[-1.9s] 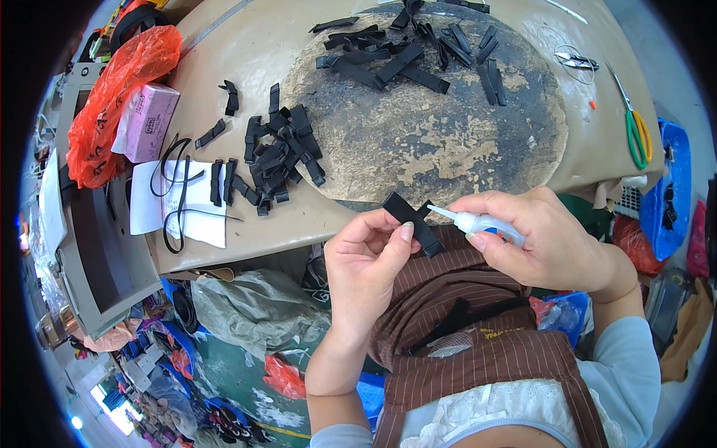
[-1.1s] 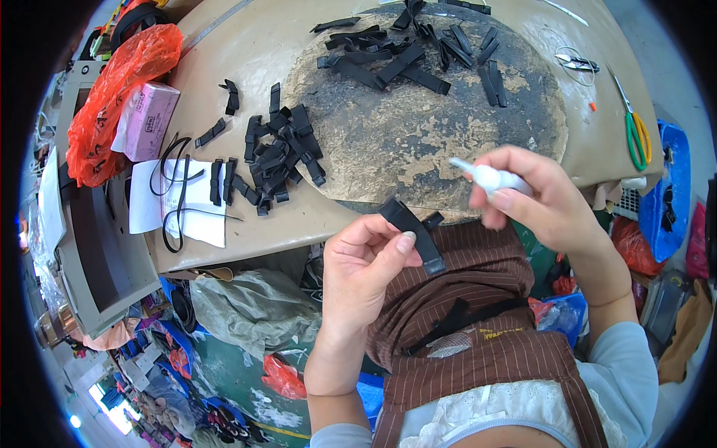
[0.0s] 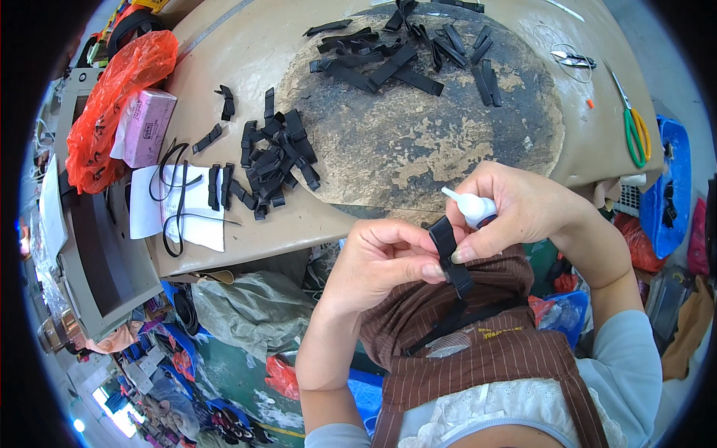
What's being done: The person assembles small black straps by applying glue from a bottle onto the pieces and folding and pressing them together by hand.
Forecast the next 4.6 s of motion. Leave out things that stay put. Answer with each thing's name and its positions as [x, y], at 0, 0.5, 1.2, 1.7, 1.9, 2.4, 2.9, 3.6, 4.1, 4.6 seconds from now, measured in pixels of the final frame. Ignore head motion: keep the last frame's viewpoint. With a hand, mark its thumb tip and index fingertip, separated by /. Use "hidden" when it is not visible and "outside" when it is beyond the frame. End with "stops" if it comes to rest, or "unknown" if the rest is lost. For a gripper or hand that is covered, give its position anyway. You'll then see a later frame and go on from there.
small white glue bottle: [473, 207] [490, 205] [484, 250] [488, 261] [489, 267] [489, 263] [554, 148] [526, 77] [556, 125] [483, 182]
black ribbon bow with center band: [450, 256] [439, 252] [415, 250] [415, 263] [418, 272] [420, 268] [386, 209] hidden hidden hidden
wide black ribbon loop: [393, 64] [393, 64] [393, 64] [393, 64] [393, 64] [393, 64] [393, 64] [399, 60] [408, 84] [424, 199]
narrow black ribbon strip: hidden hidden hidden hidden hidden hidden hidden [491, 76] [491, 121] [416, 216]
left hand: [429, 267]/[435, 249] [431, 255]/[429, 236] [416, 257]/[408, 233] [417, 267]/[404, 239] [426, 270]/[413, 245] [427, 268]/[416, 242] [384, 203]/[392, 193] [390, 83]/[383, 68] [393, 114]/[385, 92] [433, 234]/[412, 190]
right hand: [461, 259]/[468, 251] [466, 249]/[461, 246] [481, 277]/[469, 239] [486, 287]/[473, 251] [489, 297]/[474, 260] [490, 283]/[478, 251] [531, 158]/[532, 155] [499, 78]/[495, 67] [518, 128]/[508, 110] [443, 211]/[446, 205]

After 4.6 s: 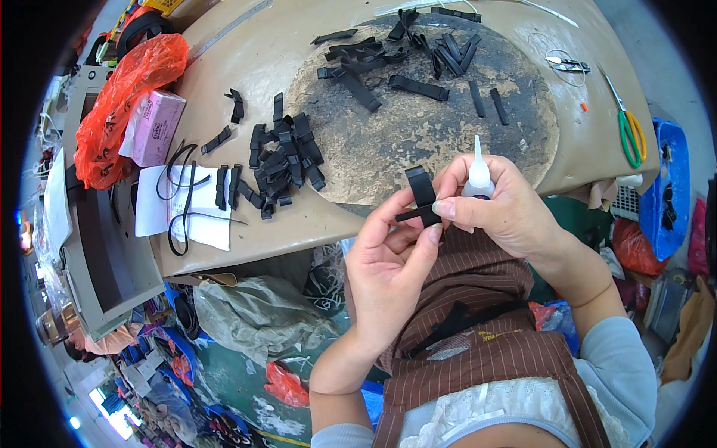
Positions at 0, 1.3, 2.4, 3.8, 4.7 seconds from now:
small white glue bottle: [478, 179] [490, 253] [481, 224] [475, 202] [493, 247]
wide black ribbon loop: [423, 197] [434, 226] [406, 225] [442, 241] [416, 254]
narrow black ribbon strip: [416, 213] [435, 230] [419, 211] [443, 244] [419, 247]
left hand: [432, 230]/[412, 189] [418, 223]/[429, 222] [403, 230]/[395, 216] [430, 254]/[433, 231] [415, 257]/[405, 235]
right hand: [441, 207]/[443, 202] [459, 246]/[455, 239] [480, 241]/[469, 218] [456, 242]/[458, 237] [490, 270]/[472, 237]

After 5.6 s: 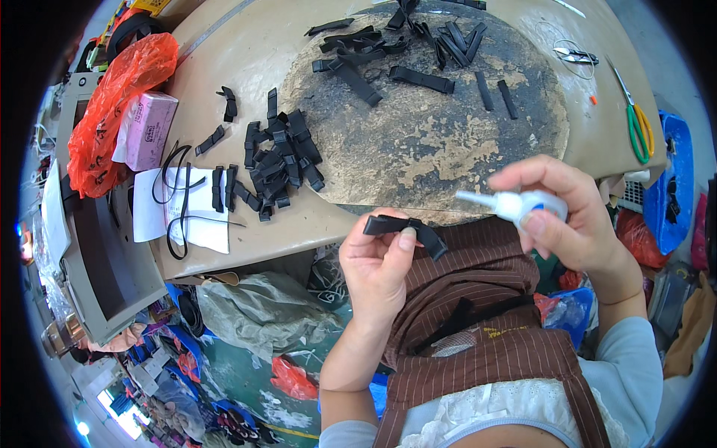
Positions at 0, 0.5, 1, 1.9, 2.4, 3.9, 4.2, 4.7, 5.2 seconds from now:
small white glue bottle: [522, 206] [548, 95] [565, 108] [518, 142] [501, 154] [511, 220] [504, 224] [524, 192] [498, 175]
wide black ribbon loop: [408, 230] [314, 175] hidden hidden hidden hidden hidden hidden hidden
wide black ribbon loop: [358, 85] [358, 85] [354, 79] [416, 186] [422, 183] [405, 210] [410, 217] [404, 211] [452, 241]
narrow black ribbon strip: [507, 100] [507, 100] [534, 109] [409, 214] [427, 190] [423, 190] [426, 192] [423, 189] [462, 233]
left hand: [410, 234]/[400, 215] [312, 173]/[300, 165] [365, 102]/[344, 98] [423, 223]/[402, 148] [416, 201]/[409, 164] [396, 216]/[387, 202] [400, 222]/[390, 204] [395, 218]/[386, 200] [437, 246]/[428, 218]
right hand: [525, 222]/[501, 189] [526, 93]/[527, 82] [544, 105]/[543, 99] [460, 184]/[465, 181] [451, 183]/[461, 179] [503, 244]/[485, 197] [499, 250]/[487, 209] [522, 214]/[501, 174] [470, 231]/[464, 221]

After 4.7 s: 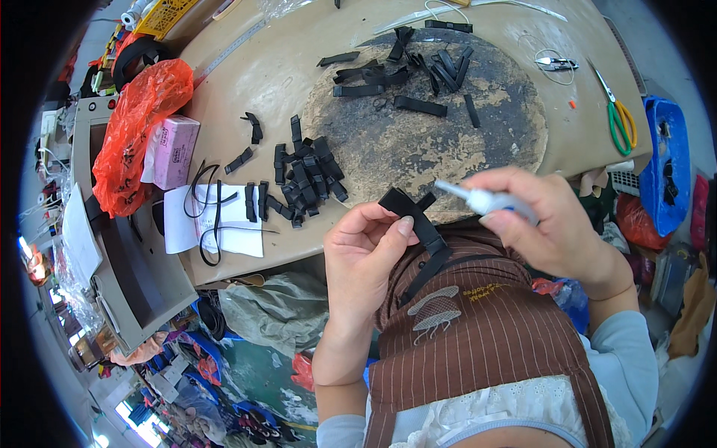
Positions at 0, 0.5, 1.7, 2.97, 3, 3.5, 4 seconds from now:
small white glue bottle: [493, 203] [476, 191] [485, 193] [494, 264] [493, 263] [532, 172] [508, 108]
wide black ribbon loop: [412, 220] [445, 239] [455, 240] [425, 261] [424, 259] [416, 210] [358, 176]
narrow black ribbon strip: [425, 203] [451, 232] [451, 233] [432, 253] [431, 251] [413, 205] hidden
left hand: [407, 224]/[399, 212] [436, 242]/[429, 223] [437, 238]/[435, 215] [426, 259]/[405, 232] [426, 259]/[405, 231] [400, 208]/[400, 187] [351, 176]/[350, 170]
right hand: [492, 218]/[477, 191] [457, 231]/[454, 223] [465, 227]/[461, 223] [509, 293]/[484, 252] [509, 292]/[483, 251] [526, 196]/[506, 168] [494, 115]/[496, 103]

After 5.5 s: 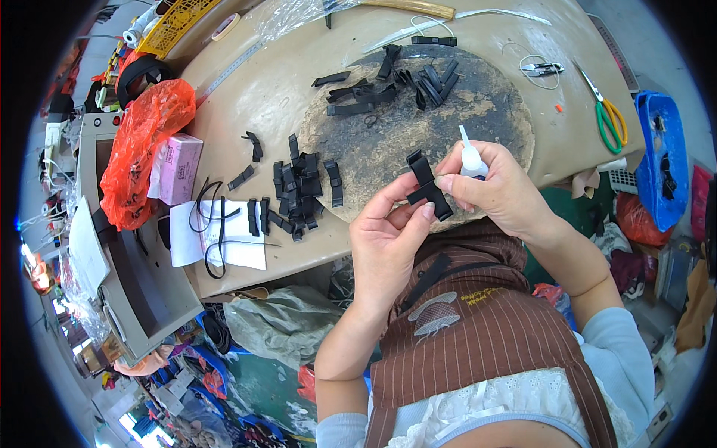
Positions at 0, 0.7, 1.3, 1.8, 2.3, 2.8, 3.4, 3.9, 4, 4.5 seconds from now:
small white glue bottle: [472, 162] [480, 233] [469, 213] [463, 229] [456, 197] [464, 192] [455, 204] [479, 239] [477, 243] [473, 251]
wide black ribbon loop: [429, 186] [427, 225] [398, 219] [399, 219] [416, 231] [429, 228] [430, 239] [401, 230] [399, 232] [395, 249]
narrow black ribbon strip: [421, 194] [414, 216] [414, 211] [413, 211] [439, 227] [420, 236] [434, 244] [410, 231] [409, 233] [403, 247]
left hand: [430, 207]/[416, 174] [380, 217]/[391, 203] [397, 223]/[397, 215] [397, 224]/[395, 215] [411, 238]/[413, 222] [403, 236]/[414, 222] [426, 254]/[423, 240] [401, 244]/[394, 225] [401, 246]/[395, 228] [406, 261]/[393, 238]
right hand: [444, 183]/[444, 179] [451, 227]/[443, 219] [467, 232]/[453, 204] [460, 247]/[451, 221] [443, 224]/[439, 217] [444, 233]/[449, 227] [451, 245]/[455, 240] [478, 270]/[455, 228] [474, 271]/[456, 233] [471, 275]/[453, 240]

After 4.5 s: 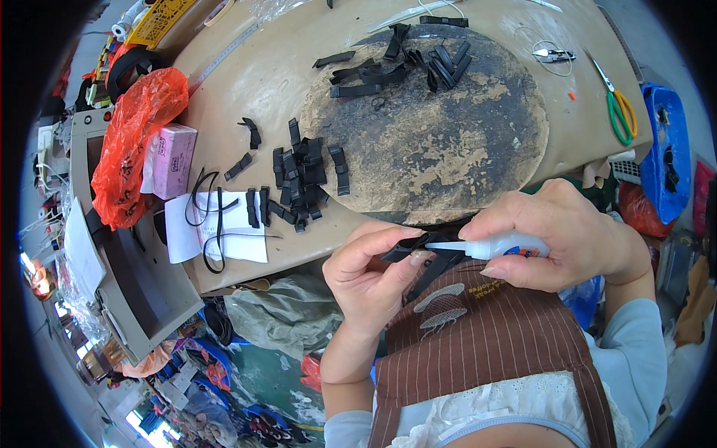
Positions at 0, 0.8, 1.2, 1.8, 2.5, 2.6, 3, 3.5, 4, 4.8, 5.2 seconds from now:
small white glue bottle: [500, 246] [555, 131] [481, 62] [493, 133] [493, 156] [475, 158] [463, 169] [442, 158] [435, 179] [452, 140] [433, 211]
wide black ribbon loop: [419, 246] [403, 168] [301, 171] hidden hidden hidden hidden hidden hidden hidden hidden
wide black ribbon loop: [392, 76] [392, 76] [392, 76] [373, 85] [410, 195] [416, 197] [420, 203] [406, 197] [397, 209] [356, 221] [329, 229]
narrow black ribbon strip: hidden hidden hidden [467, 128] [434, 193] [421, 194] [415, 209] hidden hidden hidden [343, 205]
left hand: [424, 256]/[410, 231] [403, 166]/[406, 161] [300, 172]/[290, 169] [372, 93]/[371, 81] [422, 212]/[408, 175] [425, 214]/[413, 174] [428, 219]/[409, 180] [406, 207]/[392, 177] [371, 223]/[379, 220] [359, 210]/[361, 201] [329, 229]/[326, 223]
right hand: [496, 272]/[479, 235] [530, 136]/[529, 128] [474, 63]/[468, 51] [487, 130]/[484, 122] [455, 179]/[444, 170] [441, 184]/[438, 178] [432, 199]/[439, 195] [422, 194]/[419, 180] [414, 193]/[405, 189] [436, 160]/[416, 139] [429, 213]/[407, 177]

